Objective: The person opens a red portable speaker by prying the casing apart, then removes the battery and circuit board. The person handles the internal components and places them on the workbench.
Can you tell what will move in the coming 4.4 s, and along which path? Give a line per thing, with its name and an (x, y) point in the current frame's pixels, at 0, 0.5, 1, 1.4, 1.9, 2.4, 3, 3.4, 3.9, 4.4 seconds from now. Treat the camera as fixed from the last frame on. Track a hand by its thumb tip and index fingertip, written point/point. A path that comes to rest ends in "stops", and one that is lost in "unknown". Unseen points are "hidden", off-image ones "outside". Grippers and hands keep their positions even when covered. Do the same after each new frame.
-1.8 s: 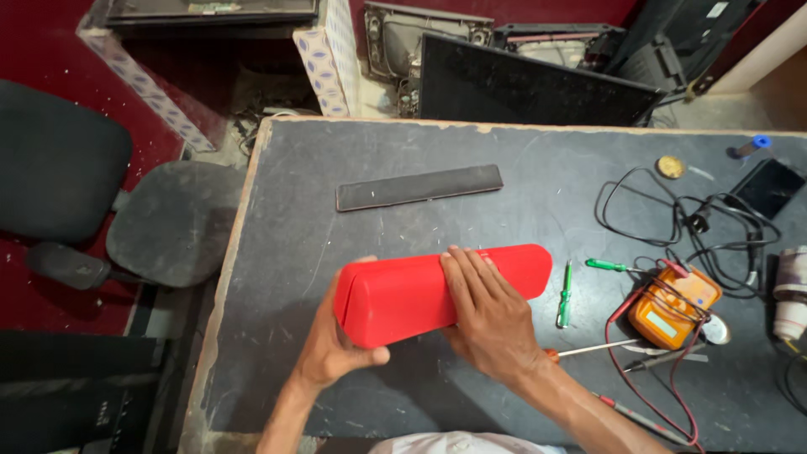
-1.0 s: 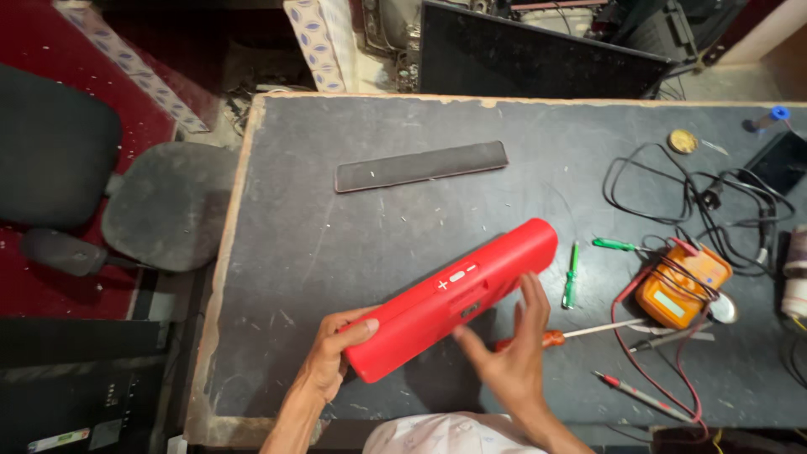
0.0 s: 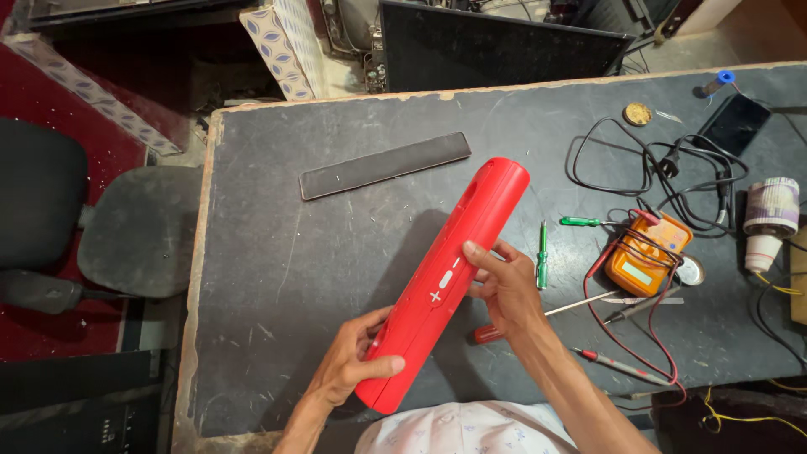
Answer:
red speaker front casing half with round holes: (435, 277) (412, 274) (405, 279) (393, 272) (393, 264) stops
red speaker back casing half with port slots: (451, 293) (450, 296) (449, 303) (450, 297) (462, 298) stops
blue battery: hidden (422, 287) (419, 276) (406, 269) (411, 261) (410, 255) (414, 254) (411, 253) (411, 255) (425, 247)
green circuit board: hidden (429, 269) (414, 266) (394, 259) (397, 249) (386, 241) stops
round black speaker driver: hidden (397, 360) (403, 362) (403, 356) (408, 348) (409, 343) (415, 350) stops
round black speaker driver: hidden (461, 205) (447, 217) (428, 206) (432, 199) stops
left hand: (397, 365)/(406, 310) (381, 353)/(406, 320) (367, 336)/(395, 329) (348, 329)/(354, 346) (354, 313)/(374, 314) (354, 296)/(377, 278) (358, 296)/(374, 286) stops
right hand: (472, 247)/(467, 237) (469, 243)/(452, 240) (477, 250)/(453, 244) (483, 251)/(460, 240) (498, 260)/(489, 248) (499, 262)/(524, 236) (411, 278)/(425, 229) (407, 279)/(419, 232) (407, 271)/(422, 236) (425, 251)/(422, 228)

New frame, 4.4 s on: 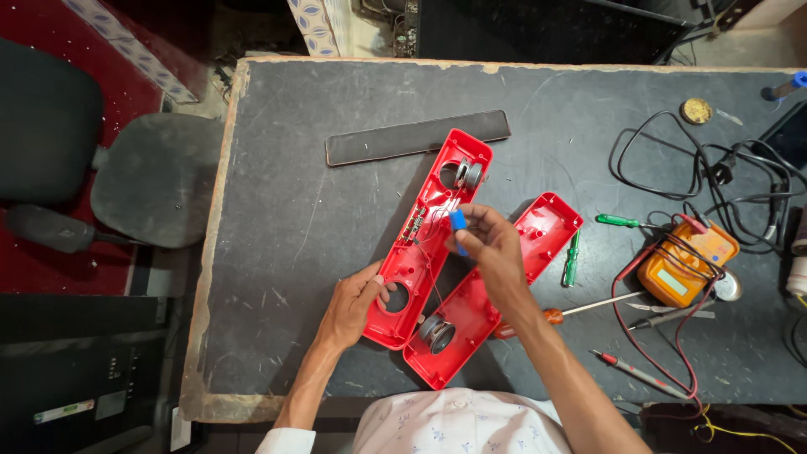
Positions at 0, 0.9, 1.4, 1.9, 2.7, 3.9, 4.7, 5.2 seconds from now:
red speaker front casing half with round holes: (426, 240) (433, 237) (430, 237) (432, 237) (433, 232) (423, 225) (359, 218) (396, 229)
blue battery: (459, 230) (482, 240) (467, 247) hidden hidden (471, 239) (485, 248) (485, 248)
green circuit board: (415, 226) (435, 228) (433, 228) (437, 232) (439, 231) (505, 246) (500, 254) (500, 254)
round black speaker driver: (468, 175) (482, 183) (480, 184) (484, 185) (487, 185) (480, 187) (429, 174) (466, 189)
left hand: (380, 275)/(396, 263) (388, 276)/(386, 250) (385, 274)/(386, 250) (404, 261)/(398, 234) (401, 257)/(398, 227) (375, 231)/(380, 213) (311, 233)/(317, 212) (346, 247)/(356, 224)
right hand: (457, 234)/(456, 209) (484, 245)/(479, 228) (430, 253)/(455, 207) (426, 247)/(450, 207) (423, 247)/(458, 215) (493, 269)/(508, 226) (554, 243)/(548, 236) (547, 273)/(549, 264)

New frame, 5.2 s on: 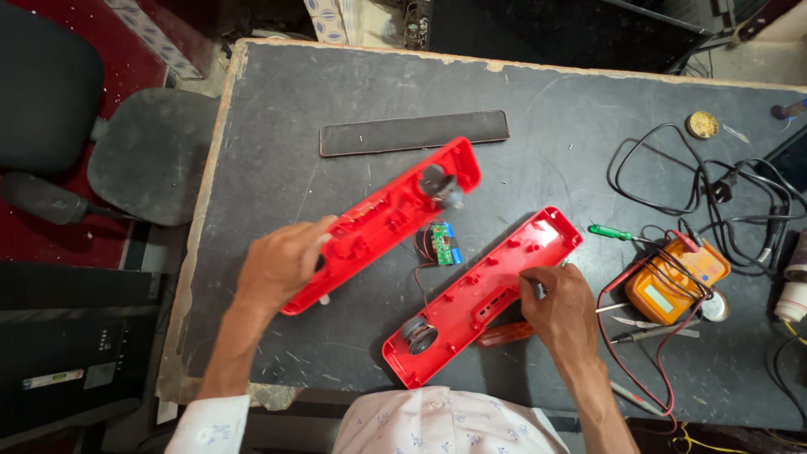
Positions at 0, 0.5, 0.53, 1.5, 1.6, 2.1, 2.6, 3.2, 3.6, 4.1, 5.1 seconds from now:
red speaker front casing half with round holes: (376, 224) (414, 221) (416, 221) (464, 217) (464, 215) (457, 235) (452, 231) (452, 231) (448, 229) (429, 221) (429, 221)
round black speaker driver: (444, 190) (484, 194) (486, 192) (537, 205) (537, 203) (511, 186) (486, 169) stops
left hand: (318, 240)/(331, 217) (366, 227)/(373, 210) (366, 226)/(374, 209) (421, 213)/(430, 200) (421, 214)/(429, 200) (417, 260)/(425, 222) (349, 245)/(350, 225) (314, 276)/(320, 262) (314, 281)/(322, 259) (404, 328)/(413, 313) (372, 289)/(362, 251)
right hand: (522, 280)/(525, 271) (489, 288)/(486, 283) (488, 288)/(485, 282) (478, 305)/(478, 298) (476, 309)/(473, 301) (458, 203)/(451, 195) (431, 196)/(422, 179) (431, 184)/(427, 183) (426, 183)/(427, 175) (433, 165)/(432, 167) (436, 258)/(426, 255)

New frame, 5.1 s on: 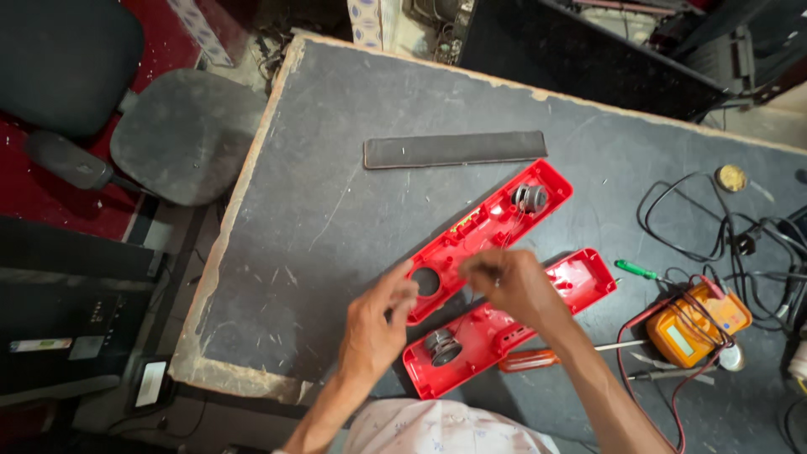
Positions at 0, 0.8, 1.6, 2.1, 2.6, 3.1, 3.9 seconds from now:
left hand: (408, 299)/(405, 260) (422, 195)/(421, 196) (399, 149)/(406, 146) (403, 152)/(396, 161) (395, 150)/(395, 148) (404, 145)/(400, 151) (419, 273)/(434, 269)
right hand: (474, 276)/(463, 272) (472, 191)/(475, 192) (466, 164)/(467, 156) (462, 165)/(461, 162) (477, 168)/(477, 165) (466, 307)/(462, 301) (469, 322)/(456, 309)

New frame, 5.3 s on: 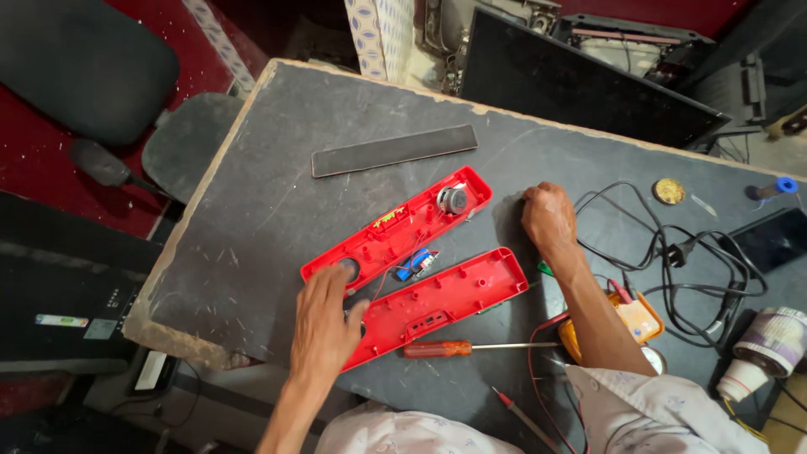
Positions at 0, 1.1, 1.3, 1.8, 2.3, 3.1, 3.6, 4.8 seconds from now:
round black speaker driver: (343, 336) (343, 336) (343, 336) (343, 336) (343, 336) (343, 336) (348, 326) (342, 313)
left hand: (363, 306)/(347, 269) (360, 289)/(325, 247) (358, 288)/(324, 246) (346, 290)/(325, 240) (336, 291)/(313, 251) (301, 323)/(278, 290) (346, 354)/(327, 318) (347, 334)/(324, 289)
right hand: (533, 200)/(525, 198) (462, 222)/(456, 217) (488, 218)/(482, 215) (483, 222)/(474, 215) (478, 236)/(472, 231) (481, 231)/(474, 227) (473, 227)/(469, 226) (350, 316)/(343, 310)

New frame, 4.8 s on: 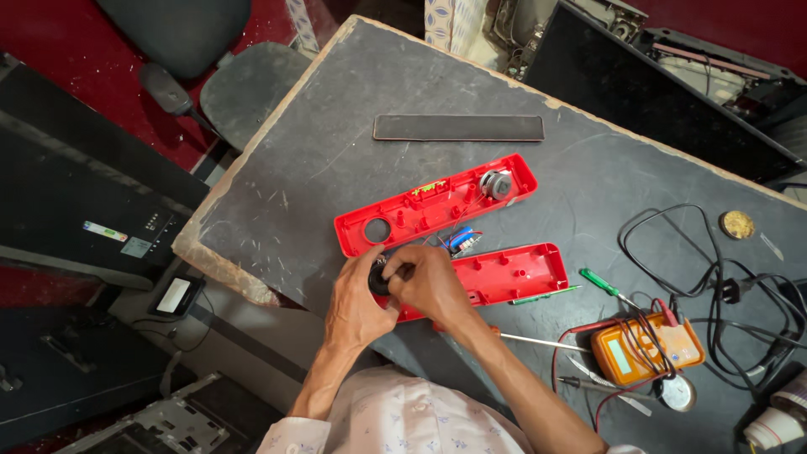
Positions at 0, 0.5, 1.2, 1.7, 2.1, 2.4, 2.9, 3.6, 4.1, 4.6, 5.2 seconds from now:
round black speaker driver: (382, 276) (385, 276) (399, 262) (410, 264) (412, 260) (416, 259) (414, 257) (408, 237) (396, 209) (388, 211) (394, 203)
left hand: (393, 294)/(379, 246) (395, 292)/(387, 255) (412, 272)/(404, 243) (427, 279)/(413, 241) (432, 267)/(419, 238) (411, 249)/(409, 240) (418, 255)/(408, 243) (422, 243)/(414, 222) (403, 220)/(397, 194) (403, 227)/(390, 187) (465, 258)/(451, 217)
right hand: (398, 278)/(391, 271) (425, 274)/(422, 269) (438, 270)/(421, 267) (431, 271)/(411, 267) (435, 270)/(419, 264) (436, 270)/(434, 258) (430, 267)/(432, 259) (503, 273)/(511, 250) (504, 256)/(501, 224) (479, 241)/(474, 235) (481, 234)/(479, 234)

